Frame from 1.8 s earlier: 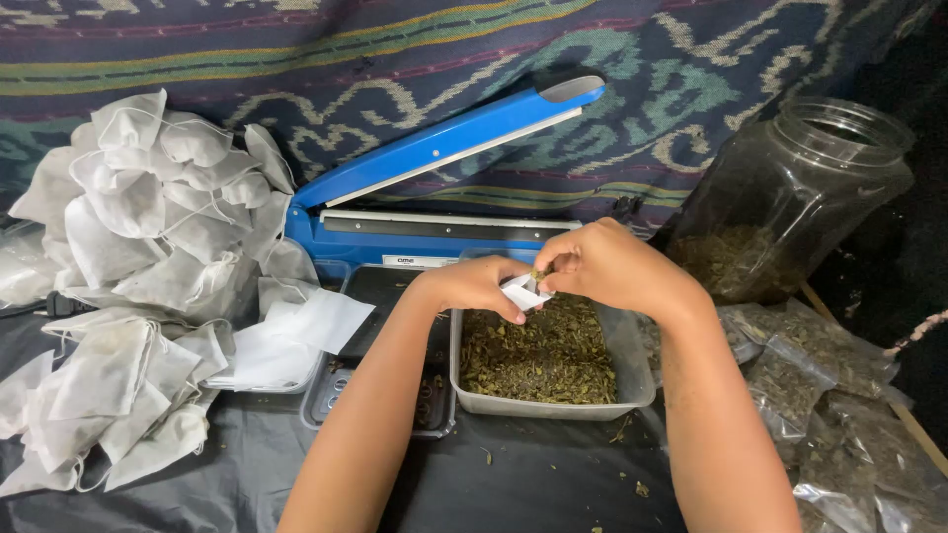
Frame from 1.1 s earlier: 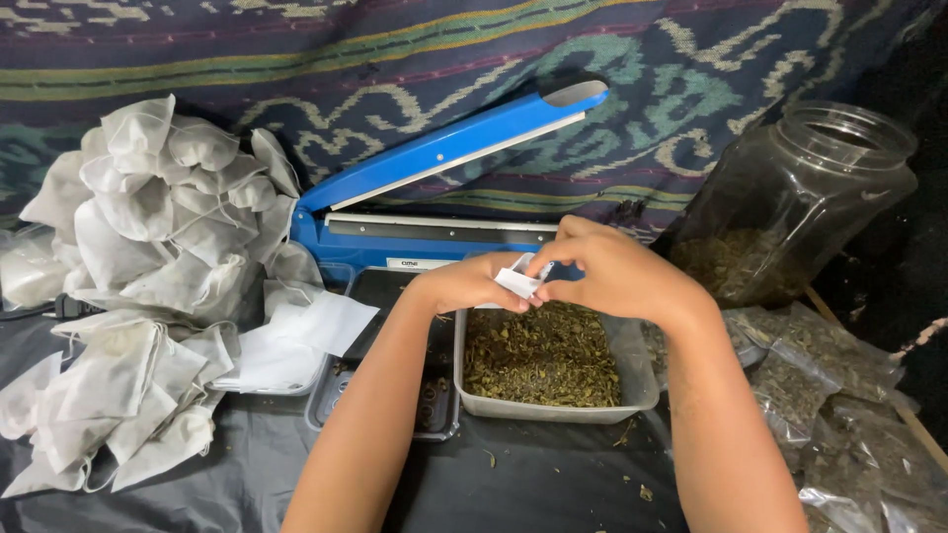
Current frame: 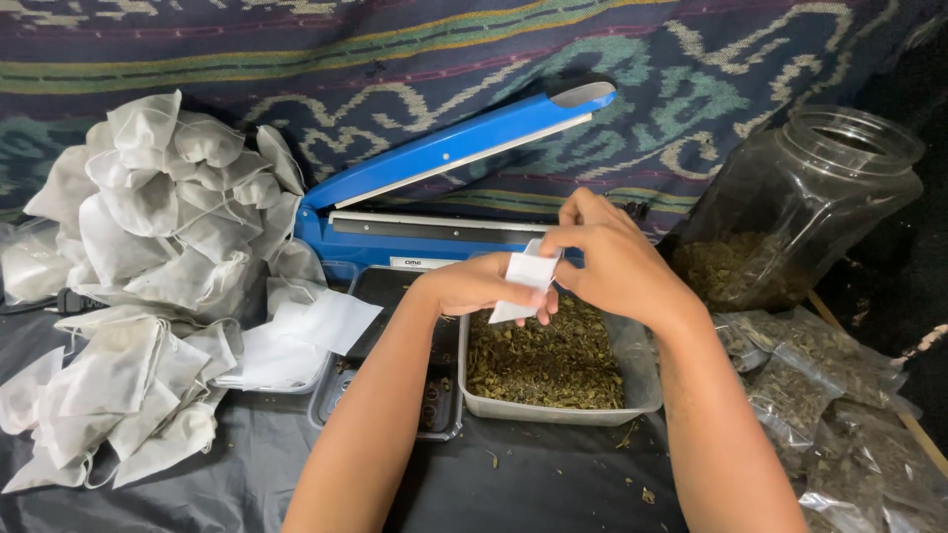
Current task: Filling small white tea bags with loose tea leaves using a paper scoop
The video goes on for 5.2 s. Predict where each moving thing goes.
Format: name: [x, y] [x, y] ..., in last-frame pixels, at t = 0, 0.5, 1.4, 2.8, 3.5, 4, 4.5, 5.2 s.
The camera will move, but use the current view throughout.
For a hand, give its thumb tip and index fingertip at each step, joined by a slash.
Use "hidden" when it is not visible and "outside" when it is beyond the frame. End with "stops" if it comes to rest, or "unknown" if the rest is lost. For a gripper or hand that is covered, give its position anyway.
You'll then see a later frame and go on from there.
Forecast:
white drawstring tea bag: [526, 281] [526, 268] [538, 256] [497, 243] [410, 311] [420, 318] [469, 307] [543, 308]
left hand: [548, 303]/[566, 287] [539, 316]/[572, 270] [553, 247]/[550, 262] [488, 227]/[470, 236] [405, 298]/[416, 289] [433, 315]/[454, 307] [482, 285]/[479, 284] [551, 239]/[575, 229]
right hand: [559, 266]/[548, 276] [555, 261]/[535, 256] [570, 241]/[566, 213] [537, 246]/[533, 196] [542, 244]/[534, 218] [541, 247]/[530, 222] [526, 270]/[506, 241] [556, 244]/[560, 253]

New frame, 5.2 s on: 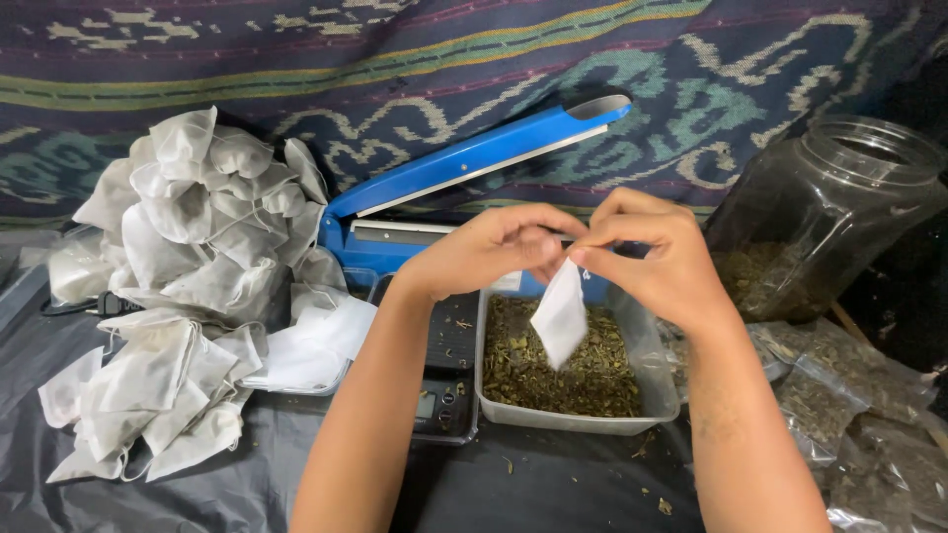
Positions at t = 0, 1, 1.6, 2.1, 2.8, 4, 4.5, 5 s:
white drawstring tea bag: [560, 314] [543, 270] [495, 234] [197, 117] [185, 123] stops
white drawstring tea bag: [341, 326] [341, 326] [341, 326] [341, 326] [341, 326] [375, 264] [510, 273] [507, 279]
left hand: [568, 247]/[591, 236] [586, 235]/[581, 239] [498, 197]/[520, 202] [192, 146]/[180, 135] [205, 150]/[174, 106] [373, 241]/[388, 207] [509, 225]/[507, 186] [526, 211]/[519, 201]
right hand: [572, 251]/[577, 260] [641, 230]/[625, 247] [604, 220]/[589, 226] [607, 213]/[596, 217] [605, 223]/[593, 218] [573, 236]/[562, 227] [514, 263]/[531, 250] [531, 252]/[525, 246]

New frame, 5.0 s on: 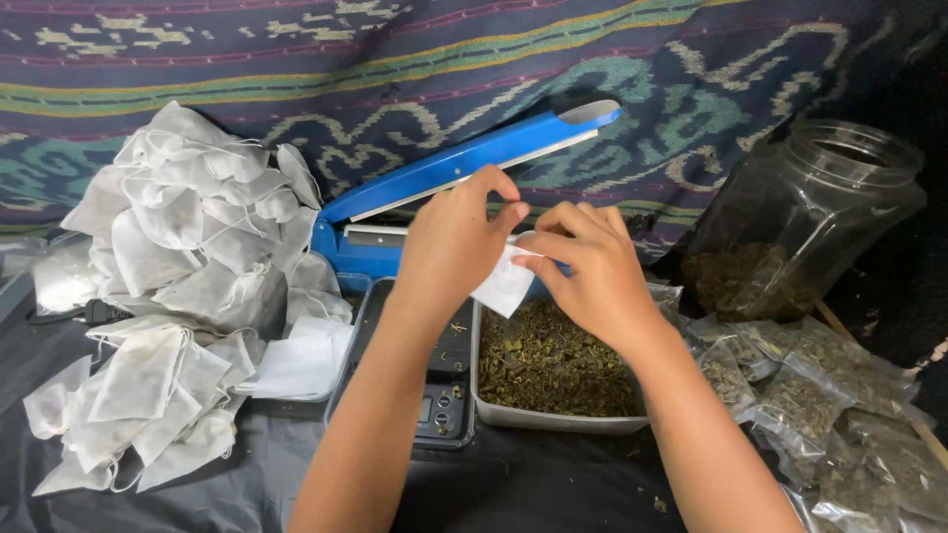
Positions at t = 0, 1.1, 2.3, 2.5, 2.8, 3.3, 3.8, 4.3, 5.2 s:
white drawstring tea bag: [505, 281] [541, 324] [522, 258] [522, 258] [522, 259] [524, 268] [512, 275] [530, 292] [530, 278]
left hand: [521, 215]/[514, 205] [587, 278]/[563, 281] [527, 291]/[534, 256] [532, 295]/[536, 260] [535, 297]/[537, 261] [534, 308]/[543, 263] [518, 314]/[526, 278] [534, 336]/[536, 310] [552, 312]/[555, 283]
right hand: [526, 255]/[521, 250] [554, 323]/[573, 316] [576, 386]/[552, 326] [579, 403]/[566, 373] [546, 398]/[519, 387] [533, 416]/[499, 393] [552, 349]/[533, 323] [573, 293]/[556, 282] [579, 338]/[559, 319]

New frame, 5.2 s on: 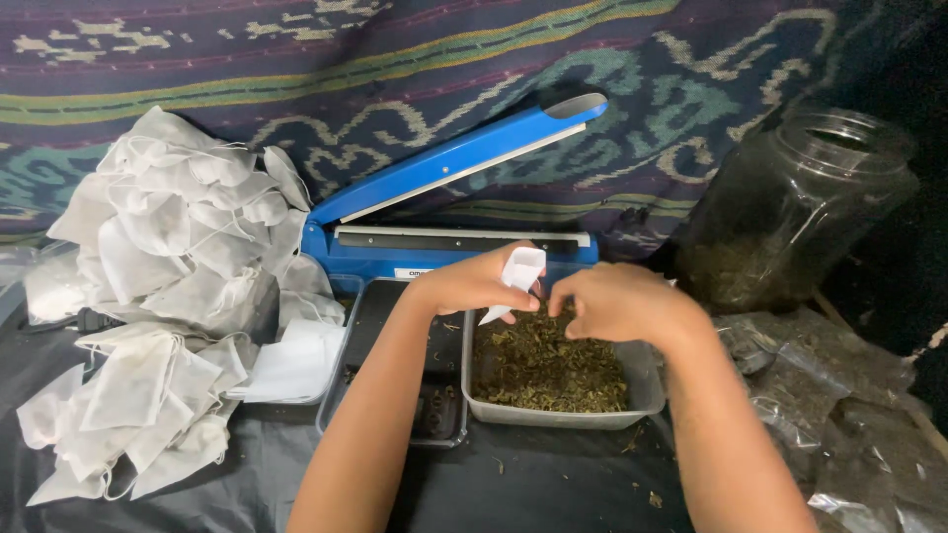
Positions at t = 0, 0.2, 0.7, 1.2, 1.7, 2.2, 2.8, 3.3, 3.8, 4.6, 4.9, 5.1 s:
white drawstring tea bag: [518, 275] [518, 271] [519, 276] [534, 302] [512, 256] [516, 259] [530, 293] [516, 269] [521, 271] [527, 305] [530, 302] [518, 290]
left hand: [543, 309]/[547, 279] [534, 302]/[535, 270] [520, 312]/[532, 282] [533, 340]/[554, 306] [526, 283]/[532, 253] [534, 291]/[535, 263] [547, 330]/[554, 302] [531, 297]/[538, 266] [537, 298]/[542, 264] [532, 345]/[549, 305] [537, 345]/[552, 304] [541, 323]/[550, 291]
right hand: [571, 335]/[551, 316] [543, 399]/[530, 363] [543, 373]/[540, 369] [552, 289]/[539, 274] [529, 394]/[513, 358] [529, 383]/[521, 376] [557, 271]/[537, 250] [560, 401]/[564, 381] [507, 404]/[491, 381] [558, 301]/[540, 301] [555, 288]/[535, 265] [549, 299]/[527, 298]

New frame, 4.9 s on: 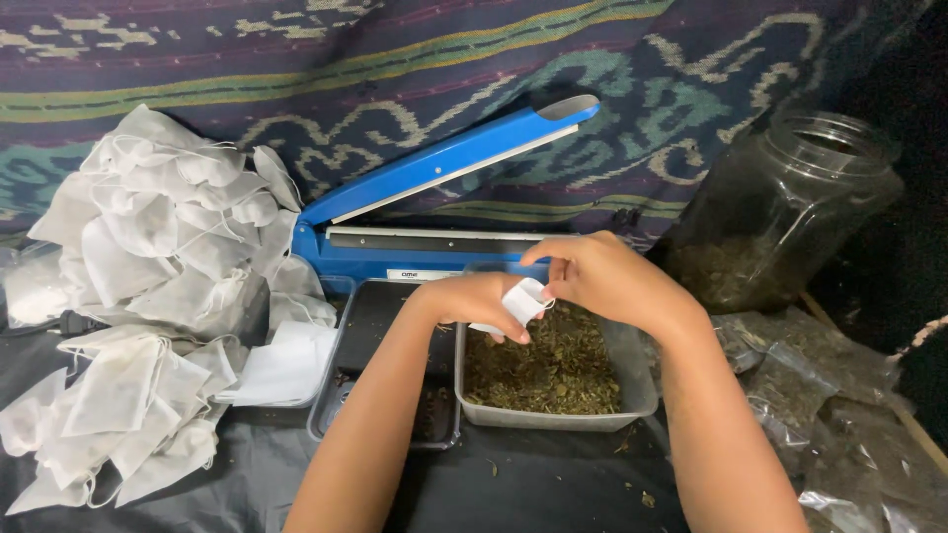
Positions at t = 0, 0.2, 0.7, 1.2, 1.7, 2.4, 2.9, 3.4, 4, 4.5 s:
white drawstring tea bag: [523, 302] [511, 290] [516, 279] [521, 303] [520, 304] [517, 274] [528, 300] [533, 291] [545, 292] [523, 277]
left hand: [530, 345]/[545, 304] [534, 323]/[543, 291] [533, 310]/[541, 277] [530, 344]/[545, 302] [539, 332]/[544, 304] [530, 296]/[545, 267] [534, 323]/[551, 291] [550, 316]/[566, 284] [562, 285]/[560, 273] [527, 256]/[530, 249]
right hand: [548, 288]/[528, 266] [543, 299]/[521, 298] [504, 396]/[479, 394] [559, 310]/[532, 296] [571, 285]/[549, 281] [518, 400]/[508, 393] [561, 281]/[544, 272] [559, 264]/[554, 266] [572, 257]/[570, 274] [581, 276]/[572, 266]

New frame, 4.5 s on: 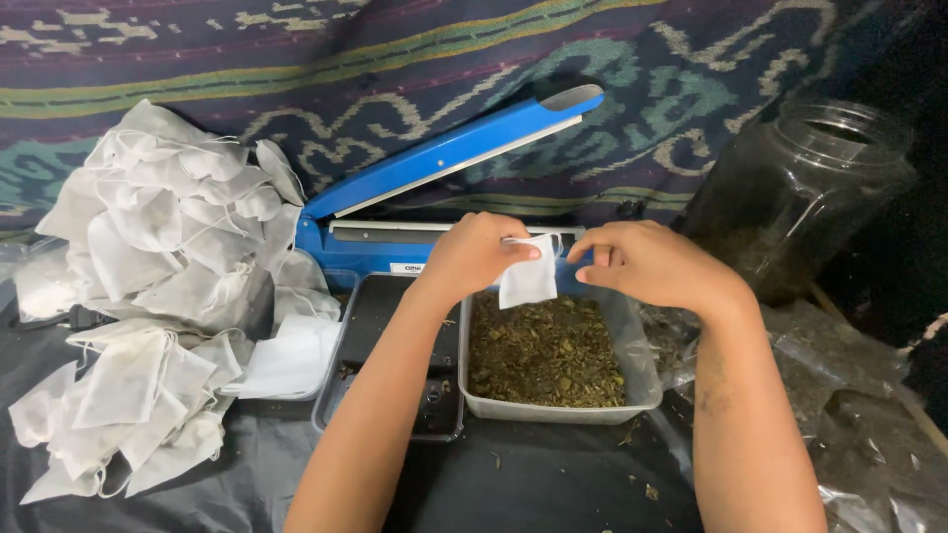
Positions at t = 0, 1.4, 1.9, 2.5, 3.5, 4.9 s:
white drawstring tea bag: [527, 272] [405, 312] [497, 326] [465, 334] [138, 109] [129, 111]
left hand: [531, 252]/[534, 245] [433, 312]/[431, 303] [497, 273]/[491, 280] [506, 302]/[502, 304] [125, 145]/[94, 131] [287, 332]/[304, 310]
right hand: [586, 272]/[577, 261] [574, 284]/[567, 260] [503, 282]/[524, 287] [575, 245]/[591, 283] [568, 231]/[555, 226] [581, 245]/[564, 228]

